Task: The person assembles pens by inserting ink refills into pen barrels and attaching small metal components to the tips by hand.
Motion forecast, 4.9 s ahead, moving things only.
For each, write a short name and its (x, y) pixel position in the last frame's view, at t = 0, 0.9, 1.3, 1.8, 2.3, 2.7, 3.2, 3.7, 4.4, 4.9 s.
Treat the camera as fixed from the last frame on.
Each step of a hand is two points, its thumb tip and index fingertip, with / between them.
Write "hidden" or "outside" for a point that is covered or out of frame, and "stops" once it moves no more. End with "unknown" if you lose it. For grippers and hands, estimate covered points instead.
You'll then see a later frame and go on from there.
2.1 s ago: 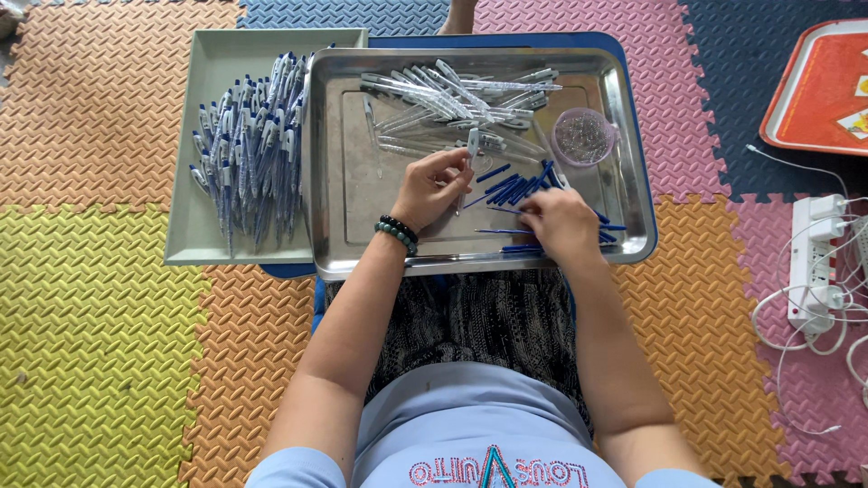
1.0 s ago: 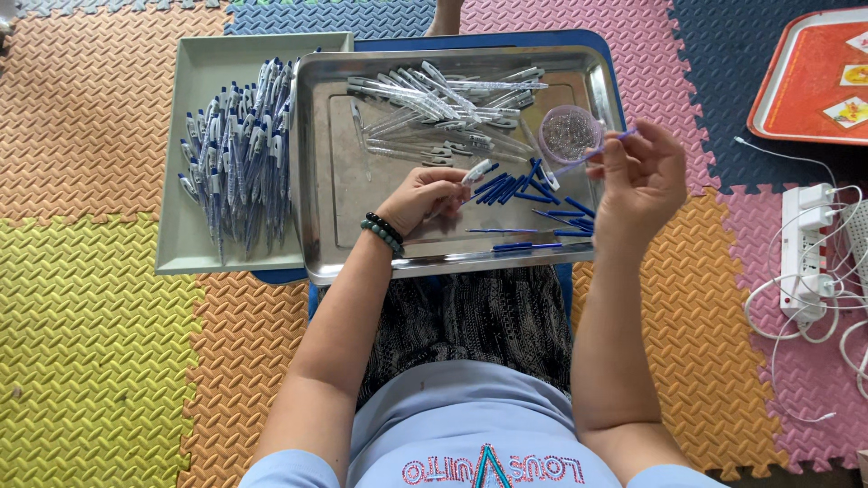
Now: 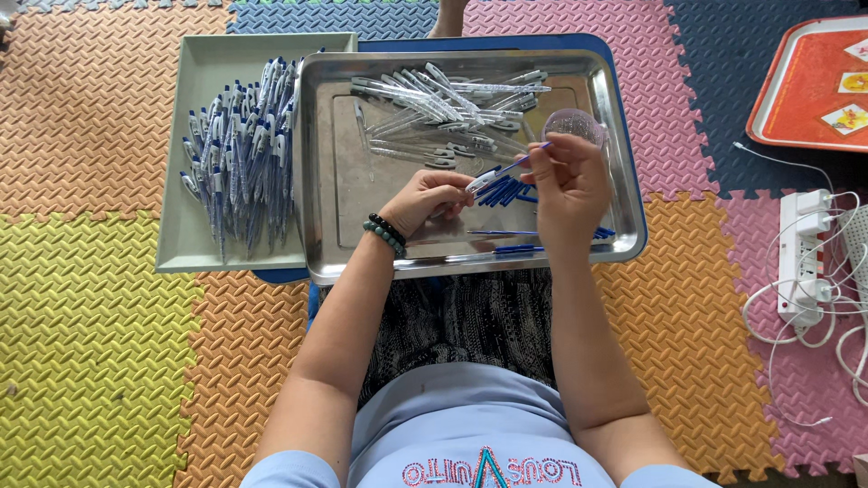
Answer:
short blue pen plunger: hidden hidden hidden (536, 202) (527, 168) (514, 164) (510, 157) (505, 152) (499, 147) hidden
left hand: (463, 198)/(479, 187) (463, 192)/(477, 176) (459, 183)/(473, 166) (458, 181)/(472, 164) (461, 190)/(474, 175) (464, 194)/(477, 179) (464, 194)/(480, 180) (466, 194)/(480, 177) (464, 187)/(477, 169) (462, 182)/(474, 165)
right hand: (535, 149)/(549, 137) (497, 162)/(494, 154) (489, 178)/(484, 151) (545, 204)/(548, 197) (536, 166)/(538, 164) (522, 155)/(523, 157) (507, 155)/(516, 143) (509, 145)/(510, 133) (495, 142)/(498, 136) (494, 143)/(495, 142)

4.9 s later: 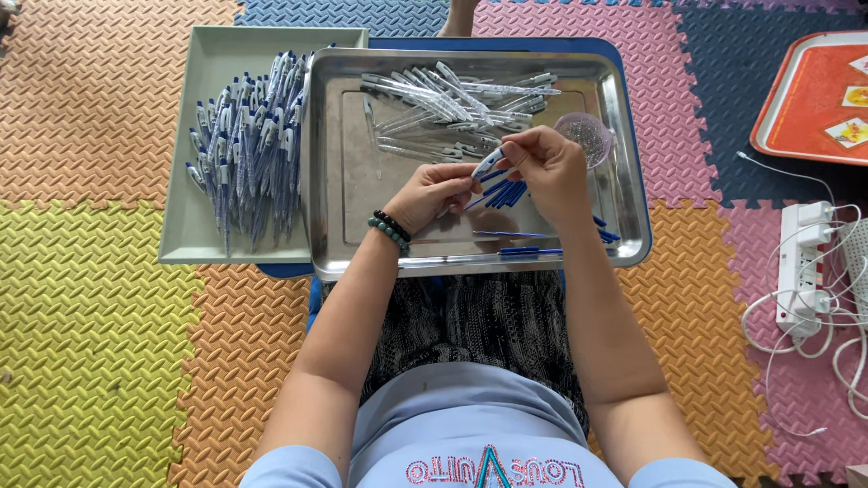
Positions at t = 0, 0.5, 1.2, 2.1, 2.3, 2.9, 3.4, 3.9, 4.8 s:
clear pen barrel with white clip: (473, 179) (474, 178) (475, 180) (287, 144) (274, 140) hidden hidden hidden hidden
clear pen barrel with white clip: hidden hidden hidden (419, 156) (419, 156) (421, 160) (419, 177) (406, 161) (456, 155)
left hand: (469, 181)/(482, 165) (469, 181)/(480, 166) (471, 184)/(481, 167) (310, 134)/(306, 96) (296, 145)/(281, 117) (425, 164)/(433, 151) (436, 171)/(424, 172) (417, 168)/(416, 146) (411, 133)/(433, 127)
right hand: (505, 143)/(505, 143) (505, 142)/(503, 147) (503, 144)/(505, 151) (547, 161)/(543, 155) (565, 164)/(564, 160) (552, 184)/(542, 178) (577, 156)/(579, 150) (582, 145)/(587, 141) (504, 171)/(511, 168)

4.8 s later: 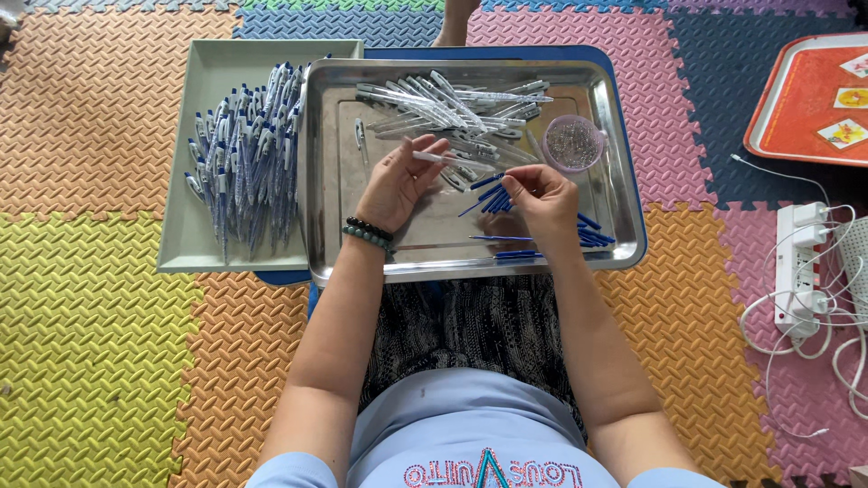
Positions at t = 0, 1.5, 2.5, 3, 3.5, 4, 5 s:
clear pen barrel with white clip: (452, 161) (449, 199) (448, 200) (450, 206) (453, 211) (450, 204) (448, 205)
thin blue ink refill: (511, 239) (511, 239) (532, 199) (522, 171) (488, 180) hidden hidden
left hand: (407, 140)/(429, 134) (457, 187)/(470, 175) (453, 184)/(465, 174) (459, 193)/(471, 182) (465, 202)/(478, 185) (458, 193)/(472, 176) (460, 192)/(473, 176)
right hand: (500, 176)/(507, 173) (510, 193)/(513, 190) (554, 196)/(569, 192) (562, 159)/(558, 155) (497, 157)/(515, 139) (487, 163)/(488, 162) (476, 168)/(476, 168)

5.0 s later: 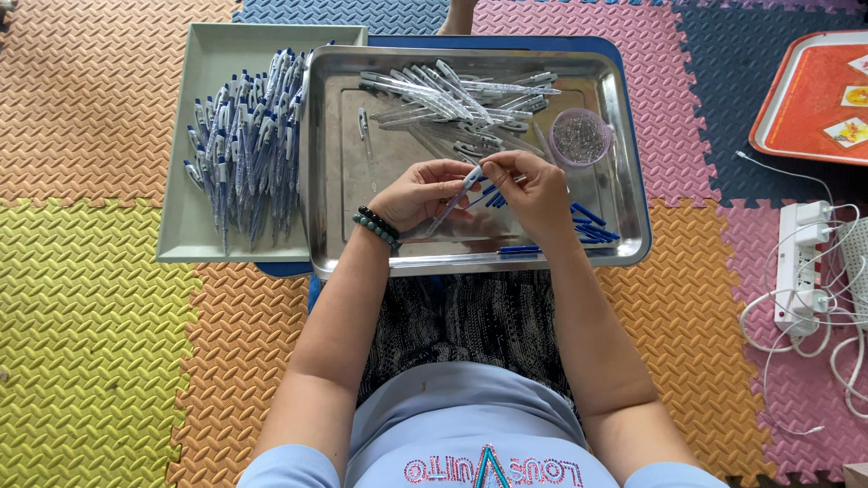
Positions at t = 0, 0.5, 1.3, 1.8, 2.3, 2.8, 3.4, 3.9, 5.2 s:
short blue pen plunger: (518, 249) (518, 249) (502, 201) (489, 202) (512, 168) (506, 171) (496, 165) (494, 165) (485, 163)
right hand: (482, 161)/(482, 162) (517, 238)/(516, 236) (501, 200)/(497, 196) (487, 199)/(489, 198) (522, 160)/(518, 166) (508, 159)/(509, 167) (490, 164)/(501, 149) (496, 151)/(499, 146) (488, 150)/(486, 156)

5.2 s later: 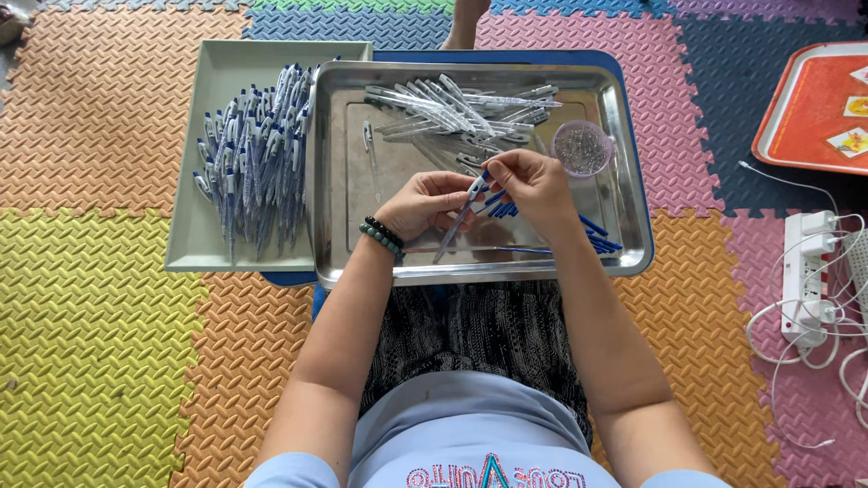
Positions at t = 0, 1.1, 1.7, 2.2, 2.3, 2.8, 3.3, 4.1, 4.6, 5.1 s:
clear pen barrel with white clip: (460, 220) (458, 220) (457, 217) (339, 141) (295, 138) (272, 141) hidden hidden hidden hidden
clear pen barrel with white clip: (372, 156) (372, 156) (372, 156) (372, 156) (372, 156) (372, 156) (363, 153) (460, 181) (465, 180) (478, 193)
left hand: (469, 197)/(479, 183) (470, 199)/(478, 184) (468, 193)/(476, 179) (381, 135)/(364, 105) (354, 133)/(331, 102) (302, 142)/(292, 123) (367, 163)/(356, 146) (460, 186)/(464, 171) (465, 182)/(469, 157) (479, 196)/(486, 174)
right hand: (491, 162)/(489, 167) (480, 169)/(486, 179) (484, 163)/(482, 167) (519, 189)/(517, 181) (532, 188)/(528, 182) (575, 189)/(572, 186) (593, 192)/(591, 189) (575, 167)/(578, 166) (580, 144)/(585, 129) (495, 140)/(503, 133)

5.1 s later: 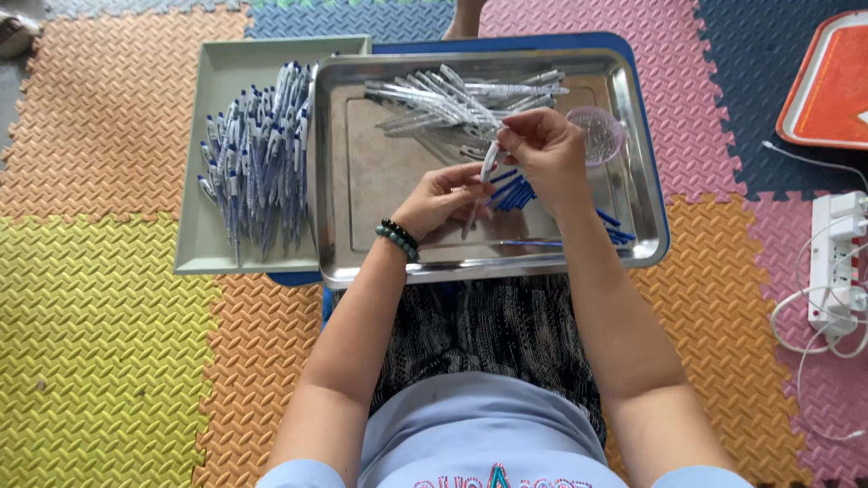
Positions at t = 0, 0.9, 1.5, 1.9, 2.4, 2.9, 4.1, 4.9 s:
clear pen barrel with white clip: (480, 187) (449, 167) (471, 184) stops
thin blue ink refill: (491, 200) (486, 205) (547, 117) (525, 123) (490, 148) hidden hidden hidden
short blue pen plunger: (503, 176) (503, 176) (503, 176) (503, 176) (503, 176) (499, 179) (505, 126) (504, 133)
left hand: (484, 189)/(491, 166) (453, 161)/(460, 139) (473, 184)/(485, 168) (476, 188)/(488, 171) (473, 188)/(483, 165) (470, 183)/(479, 160) (475, 190)/(484, 167) (476, 190)/(488, 167)
right hand: (498, 131)/(506, 122) (480, 207)/(486, 208) (569, 103)/(590, 80) (542, 109)/(556, 92) (492, 140)/(495, 133) (500, 172)/(503, 167) (504, 128)/(516, 100) (499, 135)/(510, 111)

